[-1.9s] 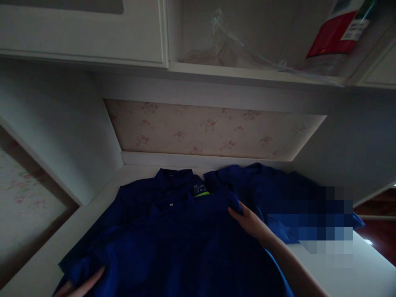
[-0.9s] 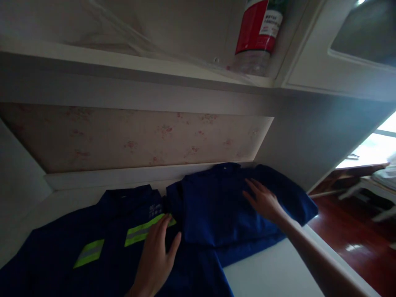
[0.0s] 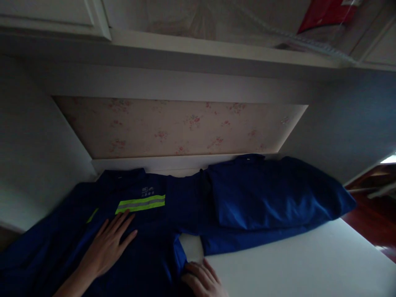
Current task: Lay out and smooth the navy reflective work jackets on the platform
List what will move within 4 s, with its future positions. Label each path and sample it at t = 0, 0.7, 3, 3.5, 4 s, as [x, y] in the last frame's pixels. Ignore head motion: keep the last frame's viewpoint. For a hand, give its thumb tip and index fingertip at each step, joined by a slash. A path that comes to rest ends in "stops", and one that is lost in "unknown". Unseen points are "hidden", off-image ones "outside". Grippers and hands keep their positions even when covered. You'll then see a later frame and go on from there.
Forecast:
navy reflective work jacket: [272, 195] [276, 193] [269, 195] [266, 192] [260, 197]
left hand: [131, 235]/[136, 219] [199, 240]/[206, 224] unknown
right hand: [185, 293]/[182, 277] [231, 198]/[232, 190] [205, 171]/[209, 171] [201, 168]/[206, 170] [196, 167]/[197, 167]

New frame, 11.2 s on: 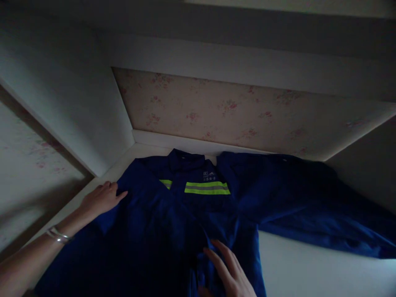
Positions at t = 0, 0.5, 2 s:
navy reflective work jacket: [167, 231] [169, 227] [169, 193]
left hand: [127, 192]/[119, 192] [107, 188]/[110, 188] unknown

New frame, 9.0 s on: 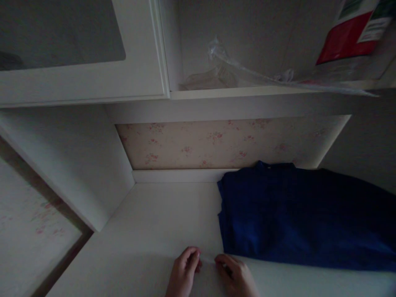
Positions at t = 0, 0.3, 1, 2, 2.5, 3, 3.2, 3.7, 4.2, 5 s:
navy reflective work jacket: [297, 216] [297, 216] [297, 216] [278, 240] [267, 255] [173, 252] [156, 260] [146, 291] outside [168, 278]
left hand: [199, 251]/[202, 256] [199, 251]/[203, 256] [229, 222]/[223, 218] unknown
right hand: [217, 262]/[213, 267] [217, 262]/[212, 268] [355, 276]/[342, 265] unknown

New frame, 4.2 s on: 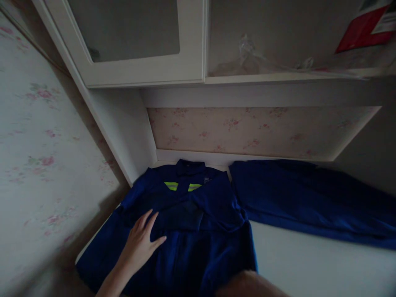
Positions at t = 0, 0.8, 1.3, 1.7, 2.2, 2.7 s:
navy reflective work jacket: [176, 231] [187, 221] [186, 221] [186, 220] [188, 214] [179, 206]
left hand: [162, 235]/[158, 214] [124, 209]/[125, 201] unknown

